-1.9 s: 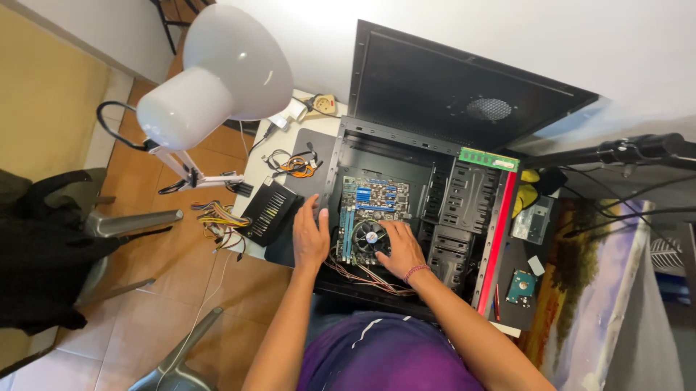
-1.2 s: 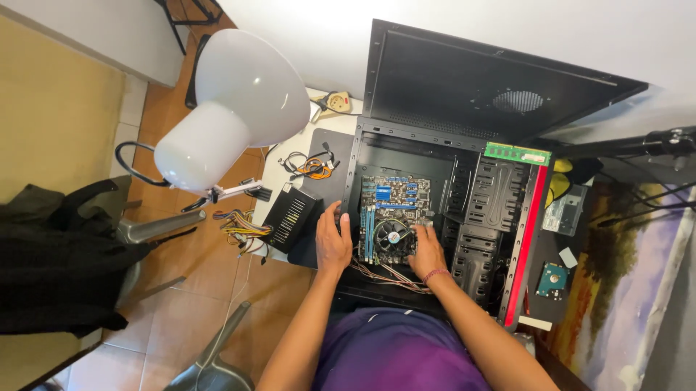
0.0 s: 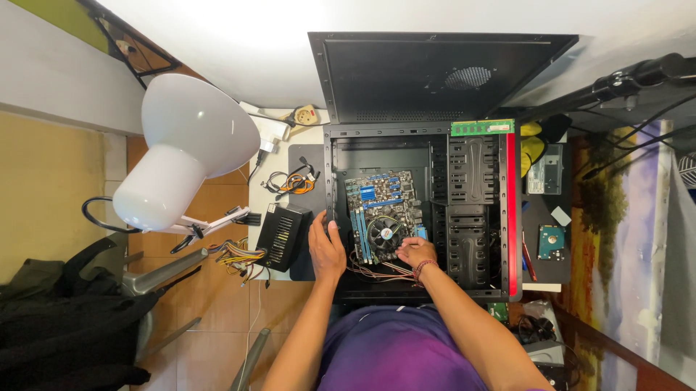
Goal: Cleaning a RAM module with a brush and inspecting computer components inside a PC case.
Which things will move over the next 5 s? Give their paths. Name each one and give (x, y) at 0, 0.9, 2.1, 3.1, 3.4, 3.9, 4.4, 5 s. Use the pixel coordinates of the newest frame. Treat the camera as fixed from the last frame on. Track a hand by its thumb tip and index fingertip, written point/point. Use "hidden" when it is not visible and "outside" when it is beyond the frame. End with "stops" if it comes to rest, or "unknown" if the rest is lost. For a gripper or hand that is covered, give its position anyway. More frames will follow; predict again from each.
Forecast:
left hand: (332, 222)/(325, 212) (330, 222)/(323, 212) (334, 223)/(326, 213) (334, 222)/(326, 212) (333, 222)/(325, 212) (332, 223)/(324, 213) (373, 257)/(374, 248) (377, 260)/(369, 253)
right hand: (403, 243)/(403, 240) (397, 246)/(406, 246) (373, 255)/(377, 254) (374, 256)/(374, 253) (391, 253)/(375, 214) (391, 253)/(374, 217) (393, 253)/(377, 212) (397, 263)/(403, 242)

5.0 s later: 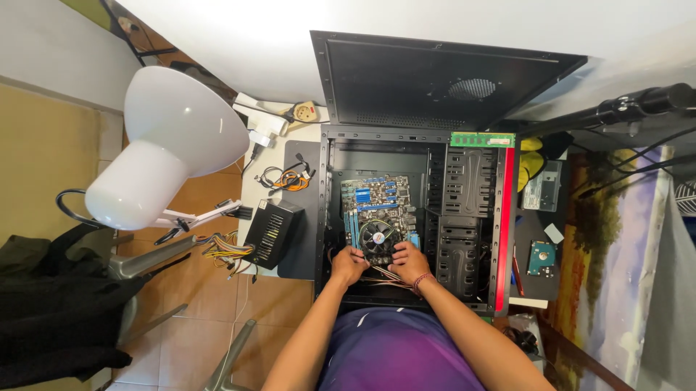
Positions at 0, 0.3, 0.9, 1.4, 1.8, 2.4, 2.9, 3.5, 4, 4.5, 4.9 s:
left hand: (369, 264)/(360, 256) (369, 263)/(360, 257) (364, 257)/(362, 256) (364, 256)/(361, 256) (365, 256)/(361, 256) (364, 255)/(361, 255) (372, 256)/(367, 233) (376, 253)/(379, 216) stops
right hand: (389, 268)/(396, 248) (388, 264)/(396, 250) (391, 261)/(397, 250) (392, 258)/(397, 252) (389, 253)/(397, 248) (390, 252)/(398, 249) (390, 256)/(398, 248) (389, 255)/(398, 249) (393, 258)/(397, 240) (398, 258)/(398, 245) (389, 254)/(396, 245)

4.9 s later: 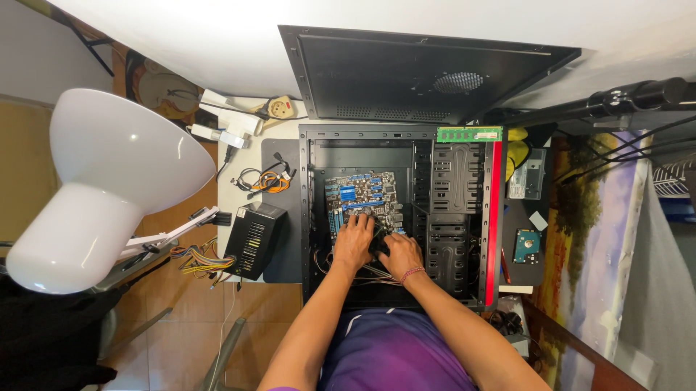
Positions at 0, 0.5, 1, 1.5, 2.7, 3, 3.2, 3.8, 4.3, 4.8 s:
round CPU cooler with black fan and aluminium heatsink: (375, 236) (376, 235) (375, 236) (376, 236) (376, 236) (374, 236) (374, 237) (368, 240) (360, 240) (348, 246)
left hand: (365, 256)/(368, 221) (365, 252)/(368, 220) (364, 254)/(368, 221) (368, 256)/(368, 223) (367, 257)/(369, 222) (370, 258)/(369, 220) (375, 260)/(370, 218) (374, 264)/(362, 224) (376, 260)/(353, 225) (360, 265)/(341, 227)
right hand: (380, 254)/(386, 245) (383, 251)/(385, 242) (379, 252)/(385, 247) (381, 253)/(386, 248) (383, 255)/(387, 246) (391, 255)/(389, 243) (398, 251)/(396, 237) (416, 252)/(419, 244) (389, 275)/(389, 268) (351, 259)/(350, 262)

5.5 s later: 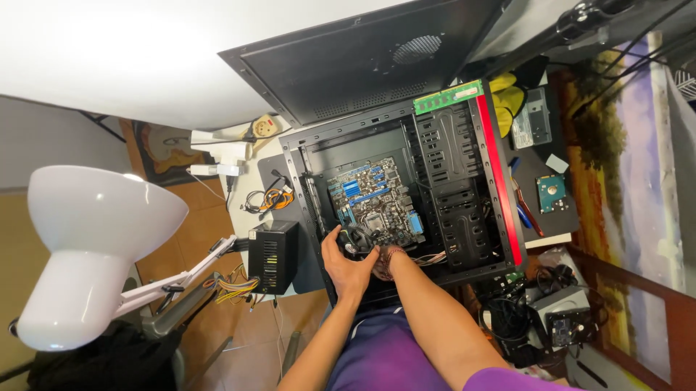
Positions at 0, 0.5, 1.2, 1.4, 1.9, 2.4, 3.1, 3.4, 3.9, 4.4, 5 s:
round CPU cooler with black fan and aluminium heatsink: (357, 240) (358, 239) (360, 241) (359, 240) (358, 242) (360, 242) (353, 240) (354, 242) (355, 238) (372, 244) (464, 254)
left hand: (374, 247)/(338, 226) (377, 247)/(340, 226) (378, 249)/(344, 226) (378, 248)/(344, 225) (377, 250)/(343, 226) (379, 249)/(345, 226) (371, 248)/(339, 224) (372, 252)/(340, 227) (375, 246)/(338, 222) (369, 270)/(360, 224) (460, 290)/(451, 211)
right hand: (372, 244)/(372, 255) (388, 257)/(389, 268) (411, 285)/(412, 294) (412, 288)/(412, 295) (411, 290)/(411, 294) (409, 297)/(408, 299) (370, 267)/(368, 265) (376, 259)/(374, 256) (393, 235)/(392, 235) (445, 229)/(441, 245) (498, 311)/(512, 211)

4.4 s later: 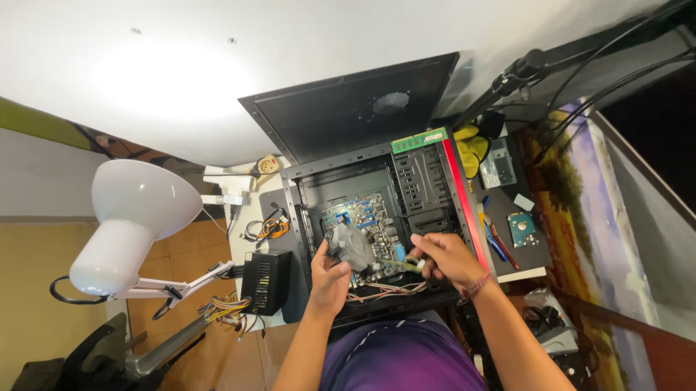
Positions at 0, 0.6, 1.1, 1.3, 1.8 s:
round CPU cooler with black fan and aluminium heatsink: (351, 247) (425, 250) (457, 240) (459, 234) (448, 239)
left hand: (346, 266)/(342, 232) (418, 274)/(416, 217) (455, 259)/(442, 211) (454, 249)/(443, 210) (373, 259)/(374, 243)
right hand: (417, 240)/(415, 256) (446, 287)/(456, 207) (459, 271)/(474, 204) (462, 262)/(473, 198) (445, 260)/(450, 203)

